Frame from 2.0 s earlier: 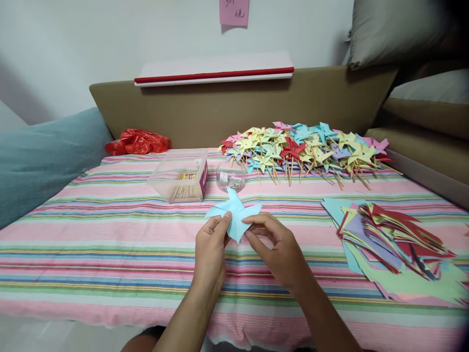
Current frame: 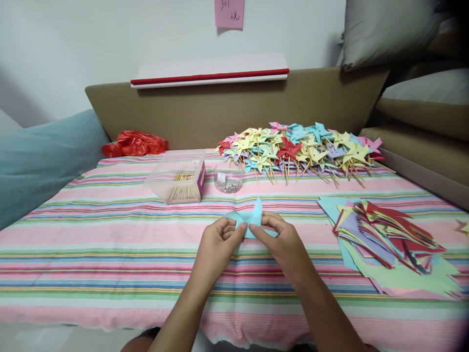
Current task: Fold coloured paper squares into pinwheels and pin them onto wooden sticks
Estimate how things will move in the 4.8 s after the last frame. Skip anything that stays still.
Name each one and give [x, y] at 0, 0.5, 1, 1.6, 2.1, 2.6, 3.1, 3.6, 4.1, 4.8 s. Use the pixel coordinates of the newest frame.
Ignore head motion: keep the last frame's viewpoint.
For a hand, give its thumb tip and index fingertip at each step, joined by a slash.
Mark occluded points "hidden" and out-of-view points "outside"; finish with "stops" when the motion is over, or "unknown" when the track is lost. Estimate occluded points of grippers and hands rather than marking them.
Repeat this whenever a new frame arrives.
light blue paper pinwheel: [248, 221] [247, 221] [176, 192] [146, 191] [149, 190] [149, 190] [156, 188] [168, 186] [203, 185] [225, 192]
left hand: [249, 224]/[240, 234] [247, 225]/[232, 240] [178, 192]/[179, 193] [145, 192]/[145, 188] [146, 192]/[149, 188] [144, 192]/[148, 189] [152, 191]/[156, 188] [167, 185]/[171, 185] [206, 185]/[205, 190] [228, 193]/[225, 199]
right hand: [250, 225]/[248, 226] [248, 227]/[245, 227] [253, 217]/[251, 224] [226, 177]/[227, 176] [232, 184]/[232, 180] unknown

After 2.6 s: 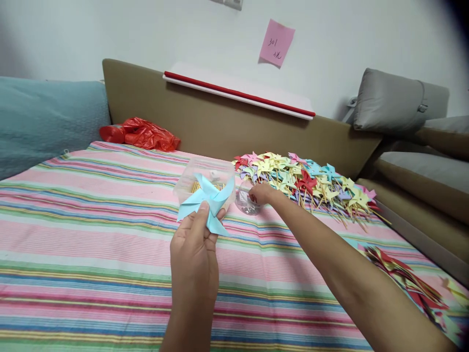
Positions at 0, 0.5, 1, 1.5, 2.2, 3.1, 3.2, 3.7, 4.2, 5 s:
light blue paper pinwheel: [210, 201] [216, 200] [240, 203] [275, 209] [296, 221] [328, 256] [331, 257] [337, 259] stops
left hand: [205, 203]/[207, 200] [212, 203]/[215, 199] [241, 202]/[242, 202] [282, 210]/[272, 214] [305, 225]/[290, 228] [329, 260]/[309, 274] [333, 262]/[311, 276] [339, 266]/[322, 282] [340, 268]/[331, 282] [337, 273]/[336, 271]

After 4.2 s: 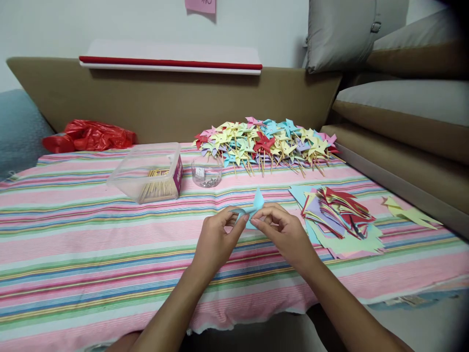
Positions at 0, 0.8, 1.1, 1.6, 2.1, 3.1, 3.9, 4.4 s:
light blue paper pinwheel: [250, 209] [253, 211] [255, 213] [255, 218] [255, 219] [255, 219] [253, 218] [231, 198]
left hand: [248, 216]/[244, 229] [250, 221]/[252, 220] [250, 221]/[253, 218] [245, 225]/[252, 220] [243, 226]/[251, 221] [242, 224]/[250, 219] [246, 221]/[250, 219] [215, 215]/[213, 210]
right hand: [254, 219]/[254, 222] [256, 217]/[264, 204] [255, 218]/[256, 217] [255, 219]/[255, 215] [256, 218]/[258, 218] [259, 217]/[259, 218] [256, 219]/[257, 220] [231, 198]/[236, 196]

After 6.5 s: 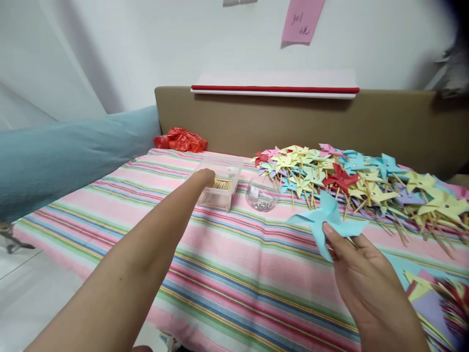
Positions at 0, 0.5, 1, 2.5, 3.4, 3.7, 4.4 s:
light blue paper pinwheel: [326, 222] [316, 221] [307, 217] [337, 245] [346, 255] [347, 252] [343, 257]
thin wooden stick: hidden hidden [210, 170] [281, 222] [307, 242] [306, 241] [301, 249]
right hand: [323, 225]/[333, 233] [318, 233]/[337, 243] [313, 223]/[327, 234] [334, 244]/[335, 244] [318, 251]/[323, 252] [321, 254]/[326, 254] [324, 248]/[324, 252]

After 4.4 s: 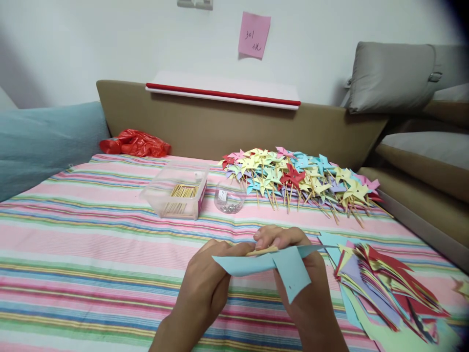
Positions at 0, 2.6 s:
light blue paper pinwheel: [277, 264] [290, 145]
left hand: [232, 260]/[257, 251] [247, 231]/[247, 229]
right hand: [276, 248]/[277, 252] [389, 262]/[384, 258]

